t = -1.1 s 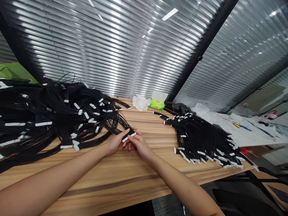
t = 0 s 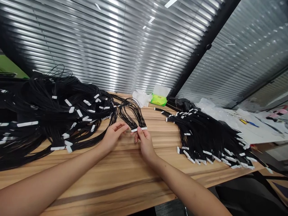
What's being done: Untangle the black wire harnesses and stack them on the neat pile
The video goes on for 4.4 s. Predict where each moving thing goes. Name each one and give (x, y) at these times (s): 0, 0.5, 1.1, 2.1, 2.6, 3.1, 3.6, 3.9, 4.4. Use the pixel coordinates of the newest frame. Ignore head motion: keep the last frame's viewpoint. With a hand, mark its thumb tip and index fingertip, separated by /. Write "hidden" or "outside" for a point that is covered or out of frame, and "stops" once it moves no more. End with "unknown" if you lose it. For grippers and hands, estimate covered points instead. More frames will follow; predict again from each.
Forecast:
black wire harness with white connectors: (132, 116) (131, 117) (132, 115) (139, 113) (137, 114) (133, 115) (138, 112) (139, 113) (135, 113)
left hand: (129, 125)/(128, 127) (129, 128)/(127, 130) (130, 127)/(128, 130) (127, 123)/(129, 126) (126, 126)/(129, 123) (130, 128)/(129, 130) (111, 114)/(112, 123) (118, 117)/(119, 123) (127, 126)/(126, 128)
right hand: (139, 125)/(134, 132) (137, 128)/(134, 136) (137, 128)/(133, 135) (143, 127)/(140, 133) (141, 125)/(138, 131) (138, 128)/(138, 138) (144, 124)/(141, 130) (144, 125)/(141, 132) (142, 127)/(139, 135)

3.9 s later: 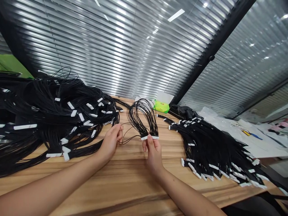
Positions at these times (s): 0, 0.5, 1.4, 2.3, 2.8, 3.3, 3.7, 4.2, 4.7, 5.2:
black wire harness with white connectors: (144, 120) (140, 121) (137, 122) (144, 120) (141, 121) (138, 123) (145, 120) (142, 120) (140, 122) (138, 122)
left hand: (122, 123)/(122, 130) (131, 134)/(130, 135) (134, 136)/(132, 137) (123, 129)/(118, 122) (130, 136)/(136, 136) (132, 135)/(131, 138) (121, 124)/(121, 132) (129, 138)/(138, 135) (133, 135)/(135, 135) (136, 139)/(134, 138)
right hand: (149, 134)/(145, 141) (147, 135)/(143, 144) (143, 137)/(140, 146) (150, 134)/(146, 140) (147, 135)/(143, 143) (143, 137)/(141, 146) (150, 134)/(146, 140) (149, 134)/(145, 143) (146, 135)/(143, 144) (144, 137)/(142, 146)

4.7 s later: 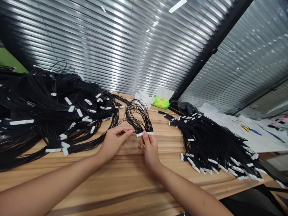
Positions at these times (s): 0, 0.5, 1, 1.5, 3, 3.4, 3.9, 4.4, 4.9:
left hand: (133, 131)/(134, 131) (135, 134)/(134, 134) (132, 129)/(130, 134) (133, 128)/(131, 131) (123, 124)/(124, 121) (120, 122)/(122, 117) (127, 131)/(129, 131) (131, 131)/(130, 129) (124, 124)/(126, 130)
right hand: (145, 131)/(142, 140) (143, 133)/(142, 142) (143, 131)/(142, 143) (143, 131)/(141, 140) (148, 132)/(143, 138) (147, 132)/(144, 140) (150, 129)/(146, 136) (148, 131)/(144, 139) (148, 130)/(147, 134)

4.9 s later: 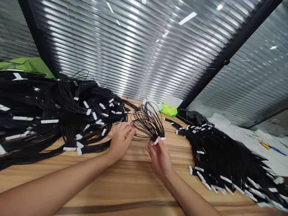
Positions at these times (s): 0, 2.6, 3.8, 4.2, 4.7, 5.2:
black wire harness with white connectors: (149, 123) (138, 131) (149, 124) (151, 124) (152, 123) (144, 127)
right hand: (158, 137)/(156, 141) (150, 142)/(143, 145) (154, 137)/(150, 148) (159, 135)/(156, 144) (159, 138)/(154, 143) (153, 140)/(147, 145)

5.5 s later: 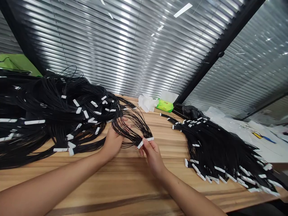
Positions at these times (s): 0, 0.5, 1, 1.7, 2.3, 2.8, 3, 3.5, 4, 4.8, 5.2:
black wire harness with white connectors: (132, 127) (139, 130) (162, 115) (137, 125) (130, 130) (126, 135) (127, 134) (132, 131) (144, 122) stops
left hand: (129, 127)/(130, 127) (137, 132)/(135, 136) (138, 140)/(143, 132) (139, 137)/(141, 131) (138, 137)/(134, 139) (138, 141)/(135, 140) (140, 141)/(132, 142) (142, 137)/(139, 141) (139, 136)/(139, 135) (136, 136)/(138, 135) (136, 137)/(141, 136)
right hand: (144, 138)/(140, 148) (150, 140)/(145, 141) (165, 131)/(161, 136) (146, 137)/(143, 148) (142, 141)/(136, 150) (139, 143)/(133, 155) (139, 144)/(135, 157) (142, 144)/(140, 156) (151, 137)/(148, 147) (150, 135)/(148, 143) (150, 134)/(148, 143)

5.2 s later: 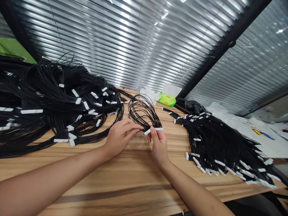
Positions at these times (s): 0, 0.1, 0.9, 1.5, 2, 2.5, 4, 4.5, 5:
black wire harness with white connectors: (144, 114) (144, 115) (144, 114) (142, 115) (132, 121) (123, 130) (147, 113) (143, 116) (141, 117)
left hand: (138, 129)/(143, 128) (138, 129)/(142, 128) (139, 131)/(134, 135) (136, 124)/(138, 125) (127, 120)/(132, 124) (137, 135)/(136, 134) (138, 130)/(141, 127) (137, 128)/(142, 128) (138, 129)/(139, 129)
right hand: (152, 127)/(149, 136) (152, 127)/(149, 136) (153, 123)/(151, 131) (152, 128)/(151, 137) (149, 132)/(146, 143) (140, 135)/(135, 145) (155, 125)/(151, 135) (151, 125)/(149, 135) (148, 126)/(147, 134)

